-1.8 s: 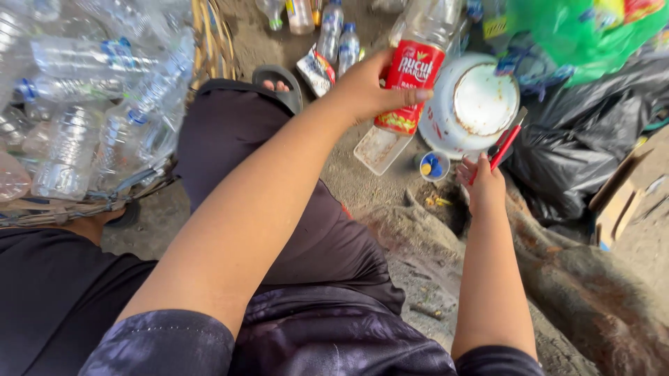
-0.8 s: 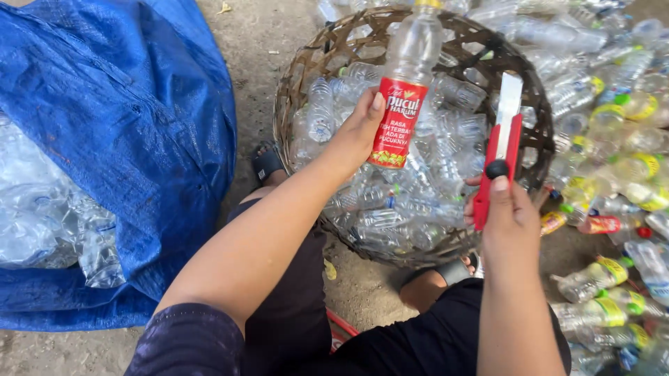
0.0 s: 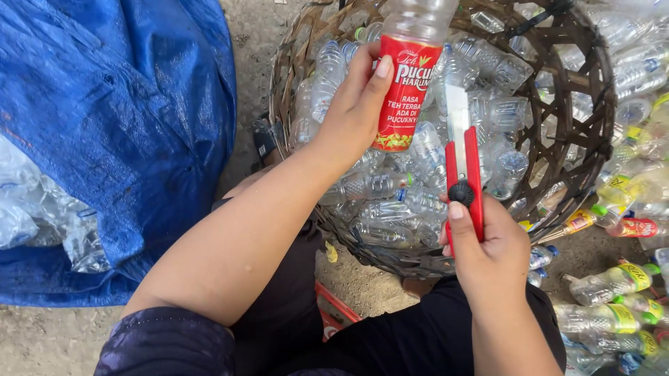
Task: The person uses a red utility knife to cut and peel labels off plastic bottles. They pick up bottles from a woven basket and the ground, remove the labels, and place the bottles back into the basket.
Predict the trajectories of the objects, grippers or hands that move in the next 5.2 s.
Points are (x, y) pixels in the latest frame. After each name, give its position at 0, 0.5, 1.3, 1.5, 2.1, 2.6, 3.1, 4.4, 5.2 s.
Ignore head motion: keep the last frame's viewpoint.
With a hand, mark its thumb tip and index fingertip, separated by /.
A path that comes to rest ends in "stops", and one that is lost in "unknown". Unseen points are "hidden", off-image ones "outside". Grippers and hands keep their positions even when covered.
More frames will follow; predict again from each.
clear plastic bottle with red label: (410, 61) (420, 72) (419, 76) (419, 77) (421, 78) (415, 76) (412, 74) (403, 67) (390, 64)
red utility knife: (463, 172) (460, 171) (458, 172) (452, 170) (452, 173) (439, 176) (437, 179) (429, 182) (420, 185)
left hand: (385, 66)/(395, 51) (403, 90)/(400, 64) (405, 96)/(404, 68) (405, 97)/(401, 70) (405, 98)/(401, 69) (403, 93)/(400, 68) (398, 89)/(396, 64) (389, 75)/(387, 51) (378, 64)/(371, 43)
right hand: (459, 207)/(447, 199) (451, 202)/(456, 187) (448, 198)/(449, 192) (445, 200)/(448, 187) (445, 200)/(442, 193) (431, 205)/(431, 197) (429, 208)/(431, 195) (422, 211)/(425, 201) (418, 216)/(422, 207)

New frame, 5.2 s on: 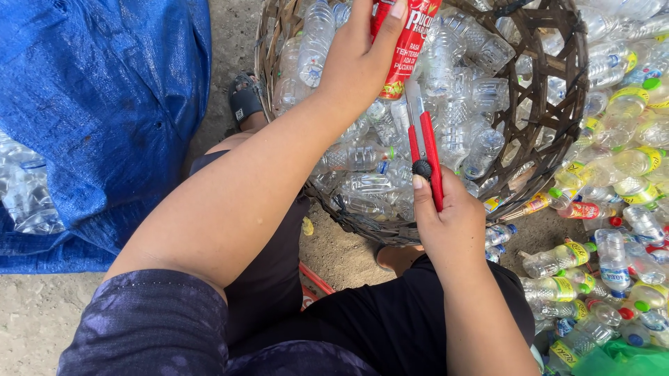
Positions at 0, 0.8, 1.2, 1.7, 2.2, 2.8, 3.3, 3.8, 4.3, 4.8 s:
clear plastic bottle with red label: (409, 19) (406, 17) (407, 17) (405, 17) (407, 17) (400, 11) (392, 9) (432, 16) (452, 35) (464, 65)
red utility knife: (422, 153) (422, 154) (424, 154) (423, 154) (424, 155) (418, 159) (407, 168) (455, 154) (451, 157) (451, 162)
left hand: (399, 16)/outside (394, 13)/outside (393, 14)/outside (390, 13)/outside (393, 14)/(386, 2) (383, 5)/outside outside (406, 7)/outside (416, 21)/(433, 16) (430, 37)/(443, 61)
right hand: (419, 183)/(422, 176) (417, 184)/(418, 181) (417, 184)/(419, 182) (418, 184)/(419, 183) (418, 184)/(420, 178) (412, 189)/(414, 183) (408, 190)/(408, 194) (457, 183)/(447, 179) (456, 184)/(445, 183) (459, 186)/(444, 184)

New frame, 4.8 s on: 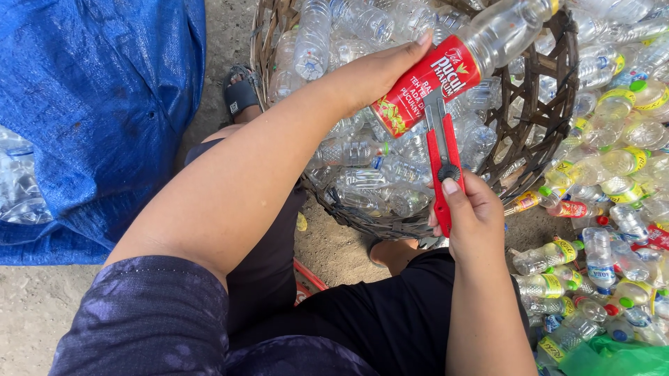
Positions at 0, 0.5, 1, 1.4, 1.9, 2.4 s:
red utility knife: (443, 161) (441, 162) (458, 153) (478, 151) (474, 151) (480, 148)
left hand: (423, 37)/(435, 62) (429, 49)/(439, 79) (424, 40)/(431, 35) (428, 46)/(438, 43) (433, 53)/(446, 62) (426, 37)/(437, 34)
right hand: (451, 184)/(436, 182) (450, 184)/(432, 186) (460, 179)/(450, 175) (481, 178)/(467, 173) (487, 175)/(456, 181) (477, 177)/(466, 171)

